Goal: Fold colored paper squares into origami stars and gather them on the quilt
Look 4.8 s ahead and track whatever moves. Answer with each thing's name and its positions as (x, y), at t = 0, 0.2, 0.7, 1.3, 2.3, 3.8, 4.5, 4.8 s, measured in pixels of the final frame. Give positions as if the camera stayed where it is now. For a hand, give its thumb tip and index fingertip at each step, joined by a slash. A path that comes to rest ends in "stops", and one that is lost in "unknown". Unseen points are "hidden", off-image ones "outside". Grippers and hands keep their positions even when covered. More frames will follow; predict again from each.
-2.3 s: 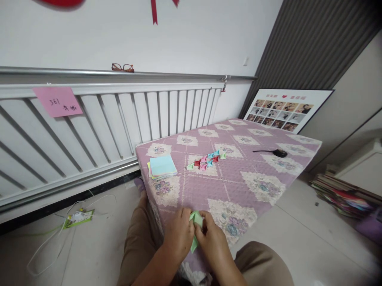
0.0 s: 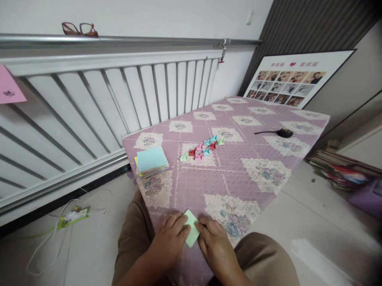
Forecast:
left hand: (186, 236)/(192, 228) (190, 262)/(194, 236) (190, 269)/(194, 238) (192, 269)/(193, 238) (179, 236)/(185, 229) (179, 223)/(179, 227) (178, 221)/(176, 224) (179, 225)/(183, 225)
right hand: (204, 233)/(194, 223) (205, 234)/(193, 224) (183, 212)/(182, 194) (188, 192)/(187, 181) (195, 243)/(189, 229) (195, 223)/(198, 229) (195, 218)/(201, 226) (199, 219)/(199, 222)

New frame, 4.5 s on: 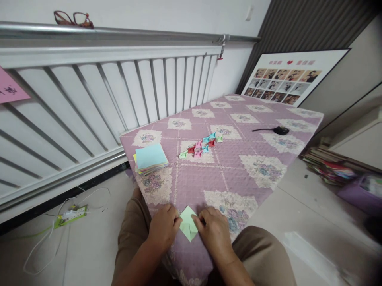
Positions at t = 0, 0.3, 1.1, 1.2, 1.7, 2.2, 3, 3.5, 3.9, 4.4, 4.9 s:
left hand: (178, 217)/(177, 220) (180, 221)/(183, 221) (182, 234)/(186, 226) (182, 232)/(186, 226) (182, 220)/(182, 222) (180, 216)/(181, 215) (183, 237)/(186, 220) (185, 240)/(186, 222) (182, 221)/(185, 221) (182, 221)/(183, 225) (183, 217)/(183, 223)
right hand: (195, 214)/(201, 221) (199, 215)/(199, 218) (197, 240)/(193, 229) (197, 239)/(192, 229) (194, 228)/(194, 226) (190, 216)/(192, 211) (194, 239)/(191, 220) (195, 233)/(191, 221) (197, 227)/(192, 221) (196, 224)/(192, 228) (196, 220)/(195, 222)

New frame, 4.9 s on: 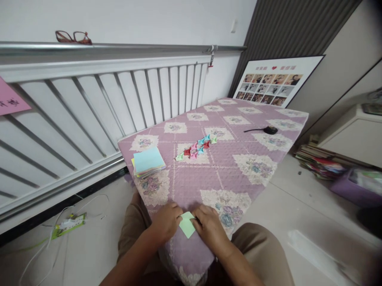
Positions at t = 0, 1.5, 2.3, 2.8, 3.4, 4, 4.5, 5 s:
light green origami paper: (187, 224) (189, 226) (185, 226) (180, 227) (176, 240) (179, 243) (184, 259) (182, 256)
left hand: (181, 216)/(181, 222) (180, 245)/(190, 232) (177, 244)/(188, 239) (184, 236)/(183, 227) (182, 252)/(178, 226) (177, 245)/(175, 251) (181, 257)/(180, 258) (177, 253)/(177, 253)
right hand: (193, 218)/(193, 220) (204, 239)/(200, 223) (191, 225)/(190, 224) (183, 230)/(192, 238) (182, 246)/(192, 252) (187, 240)/(194, 247) (185, 249)/(187, 256) (189, 258)/(181, 264)

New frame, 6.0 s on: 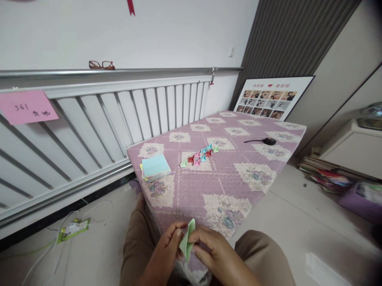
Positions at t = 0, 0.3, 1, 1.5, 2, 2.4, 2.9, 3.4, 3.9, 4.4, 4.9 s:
light green origami paper: (187, 241) (192, 250) (200, 257) (200, 246) (202, 241) (204, 241) (204, 241) (195, 224) (194, 221) (194, 227) (195, 240)
left hand: (183, 228)/(187, 223) (190, 244)/(196, 233) (201, 253)/(196, 252) (197, 243)/(193, 243) (207, 252)/(209, 253) (205, 249)/(205, 250) (205, 253)/(207, 254) (200, 232)/(197, 233) (198, 229)/(196, 231) (200, 240)/(199, 238) (194, 253)/(198, 252)
right hand: (189, 247)/(188, 251) (195, 251)/(194, 253) (201, 248)/(203, 255) (203, 241)/(202, 248) (206, 236)/(206, 244) (208, 236)/(207, 243) (209, 238)/(208, 244) (206, 233)/(202, 223) (200, 235)/(202, 228) (203, 240)/(199, 211) (200, 242)/(199, 244)

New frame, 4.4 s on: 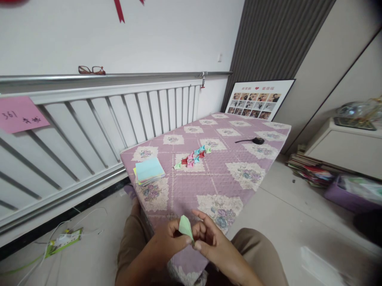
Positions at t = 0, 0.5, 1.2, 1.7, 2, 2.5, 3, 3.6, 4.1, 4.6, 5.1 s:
light green origami paper: (186, 228) (186, 241) (183, 234) (180, 234) (178, 235) (172, 236) (169, 238) (179, 236) (182, 216) (182, 191) (184, 183)
left hand: (191, 240)/(191, 239) (185, 254)/(189, 253) (181, 245)/(180, 243) (179, 245)/(180, 241) (176, 247)/(178, 241) (168, 247)/(170, 246) (170, 248)/(173, 231) (182, 248)/(184, 238) (183, 218)/(185, 216) (184, 188)/(183, 194) (183, 178)/(182, 182)
right hand: (193, 240)/(191, 212) (190, 242)/(190, 245) (186, 252)/(182, 248) (182, 255)/(180, 250) (179, 261)/(179, 253) (170, 251)/(170, 249) (166, 253)/(168, 258) (180, 240)/(181, 242) (184, 207)/(188, 215) (183, 181)/(185, 183) (183, 175)/(186, 181)

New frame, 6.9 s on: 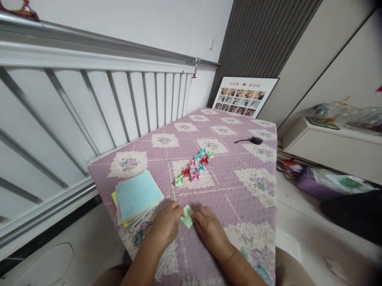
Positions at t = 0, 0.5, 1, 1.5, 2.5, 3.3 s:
left hand: (180, 214)/(184, 218) (178, 216)/(185, 221) (178, 231)/(188, 222) (178, 233)/(189, 228) (181, 217)/(182, 211) (182, 224)/(182, 228)
right hand: (193, 216)/(191, 220) (195, 222)/(189, 222) (195, 230)/(188, 221) (191, 217)/(191, 209) (190, 218)/(188, 219) (193, 224)/(190, 224)

